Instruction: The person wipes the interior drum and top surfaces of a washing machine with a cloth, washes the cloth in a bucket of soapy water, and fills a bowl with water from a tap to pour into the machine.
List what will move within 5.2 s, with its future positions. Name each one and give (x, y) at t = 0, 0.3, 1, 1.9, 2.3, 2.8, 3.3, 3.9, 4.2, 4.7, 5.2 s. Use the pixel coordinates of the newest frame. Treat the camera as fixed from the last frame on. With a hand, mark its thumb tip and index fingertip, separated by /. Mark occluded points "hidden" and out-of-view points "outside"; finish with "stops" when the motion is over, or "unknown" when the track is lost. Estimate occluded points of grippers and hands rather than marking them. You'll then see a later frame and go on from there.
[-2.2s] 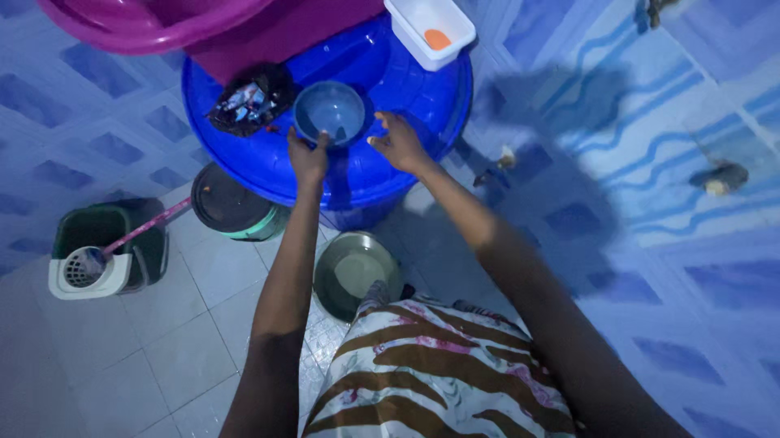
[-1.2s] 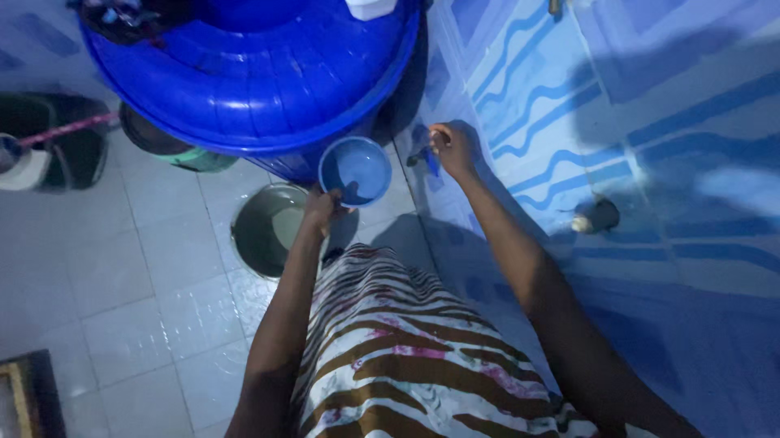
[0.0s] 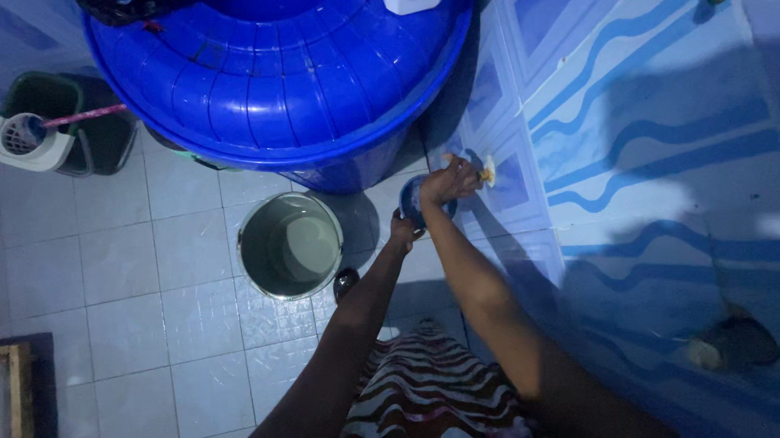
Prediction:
small blue plastic bowl: (425, 201) (426, 199) (427, 199) (425, 198) (429, 205) (433, 212) (420, 229) (351, 253) (249, 292) outside outside
blue tap handle: (461, 174) (445, 183) (444, 184) (444, 184) (446, 183) (463, 190) (465, 191) (465, 191) (465, 191) (465, 191) hidden
left hand: (417, 208)/(405, 193) (415, 207)/(403, 192) (416, 206)/(406, 191) (417, 198)/(410, 185) (417, 207)/(414, 193) (420, 220)/(413, 200) (407, 221)/(398, 211) (331, 281)/(321, 255) (223, 326)/(219, 304) outside outside
right hand: (446, 170)/(445, 162) (458, 183)/(461, 178) (422, 153)/(421, 156) (433, 196)/(432, 197) (444, 182)/(435, 179) (466, 186)/(456, 197) (458, 230)/(452, 228) (367, 253)/(364, 230) (277, 292)/(270, 268) outside outside

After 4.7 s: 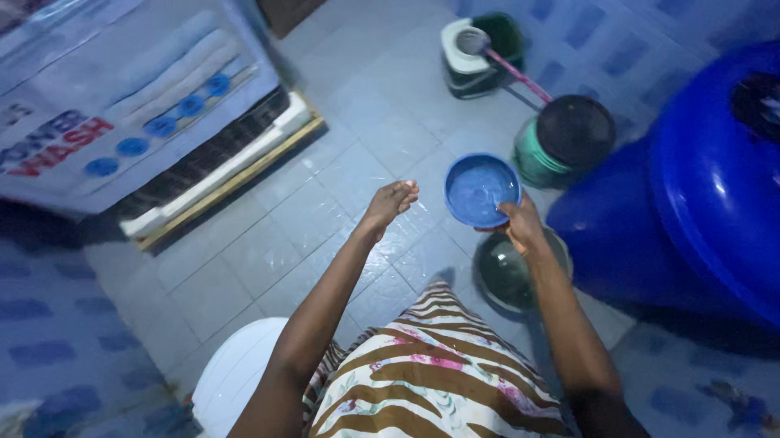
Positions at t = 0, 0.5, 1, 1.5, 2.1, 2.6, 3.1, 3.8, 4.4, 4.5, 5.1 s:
small blue plastic bowl: (483, 191) (341, 90) outside outside outside outside outside outside outside outside outside
left hand: (409, 183)/(414, 186) (285, 107)/(300, 108) (205, 11)/(225, 14) outside outside outside outside outside outside outside outside
right hand: (499, 207)/(499, 182) (359, 93)/(355, 86) outside outside outside outside outside outside outside outside outside

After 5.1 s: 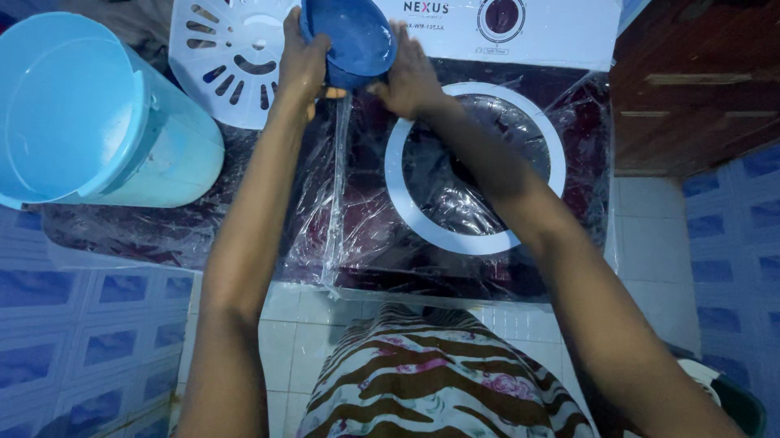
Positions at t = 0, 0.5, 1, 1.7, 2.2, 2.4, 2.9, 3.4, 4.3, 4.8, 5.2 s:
small blue plastic bowl: (349, 39) (369, 67) (399, 93) (448, 107) (393, 125) (367, 146) (374, 194) (437, 180) (562, 137) (541, 116) (517, 99)
left hand: (325, 38)/outside (340, 80)/(317, 35) (370, 99)/(353, 47) (420, 102)/(412, 56) (364, 132)/(348, 84) (343, 148)/(315, 103) (343, 202)/(329, 161) (406, 187)/(399, 147) (512, 131)/(528, 119) (614, 151)/(601, 112) (591, 119)/(566, 91)
right hand: (366, 80)/(376, 23) (384, 119)/(400, 66) (412, 140)/(423, 106) (431, 181)/(468, 130) (412, 214)/(424, 164) (382, 203)/(397, 155) (389, 272)/(398, 220) (525, 237)/(570, 189) (600, 146)/(602, 133) (559, 110)/(552, 99) (542, 85)/(532, 98)

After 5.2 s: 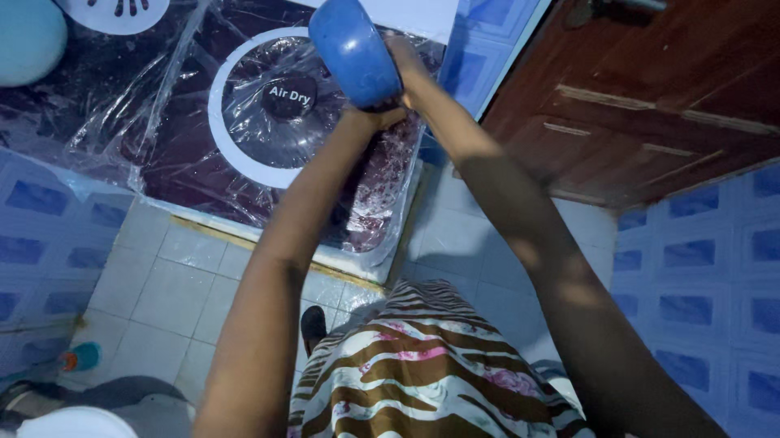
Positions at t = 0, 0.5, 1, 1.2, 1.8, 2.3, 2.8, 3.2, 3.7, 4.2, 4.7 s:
small blue plastic bowl: (355, 52) (354, 49) (316, 71) (294, 74) (209, 90) (152, 88) (111, 112) (109, 109) (83, 56) (80, 34) (80, 34)
left hand: (417, 83)/(403, 54) (415, 75)/(406, 45) (378, 130)/(373, 115) (360, 146)/(350, 120) (253, 147)/(229, 131) (127, 143)/(99, 108) (106, 146)/(109, 129) (89, 141)/(91, 128) (80, 93)/(90, 83) (115, 119)/(112, 95) (157, 209)/(152, 149)
right hand: (380, 43)/(370, 54) (373, 47)/(366, 60) (313, 72)/(304, 81) (300, 71)/(288, 79) (245, 88)/(246, 98) (202, 115)/(212, 81) (130, 128)/(153, 108) (129, 126)/(158, 95) (98, 73)/(131, 55) (104, 86)/(113, 76) (165, 144)/(162, 128)

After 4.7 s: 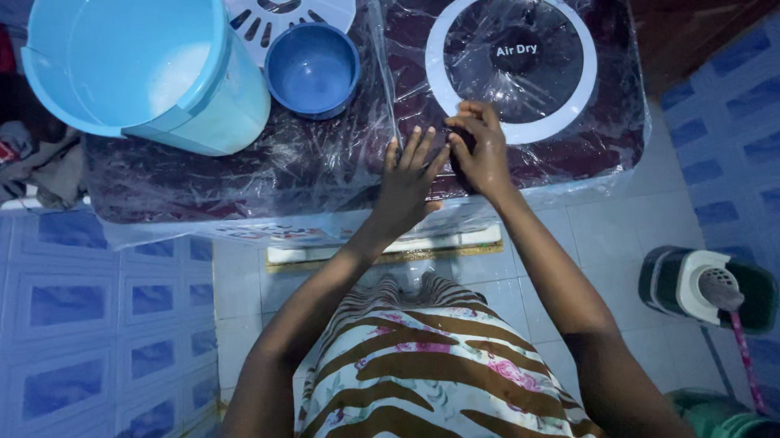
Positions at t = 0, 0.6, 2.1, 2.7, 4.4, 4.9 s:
maroon Air Dry washer lid: (513, 71) (513, 71) (513, 71) (519, 61) outside outside
left hand: (447, 210)/(447, 148) (449, 211)/(433, 138) (479, 202)/(488, 167) (523, 193)/(517, 200) outside outside
right hand: (451, 140)/(448, 124) (437, 138)/(458, 98) (535, 187)/(506, 160) (549, 168)/(533, 140) unknown

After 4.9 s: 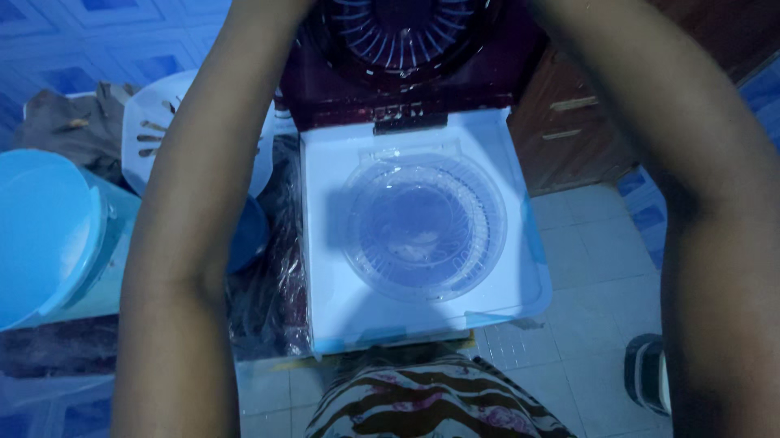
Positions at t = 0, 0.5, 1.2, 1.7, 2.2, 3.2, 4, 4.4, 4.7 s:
small blue plastic bowl: (241, 231) (241, 231) (230, 226) (378, 241) (566, 408) outside outside outside outside
maroon Air Dry washer lid: (408, 27) (391, 101) (391, 101) (391, 101) (391, 101) hidden hidden hidden hidden
left hand: (341, 23)/(336, 14) (269, 137)/(254, 104) (254, 267)/(247, 259) (355, 254)/(343, 219) (533, 413)/(545, 363) outside outside outside outside

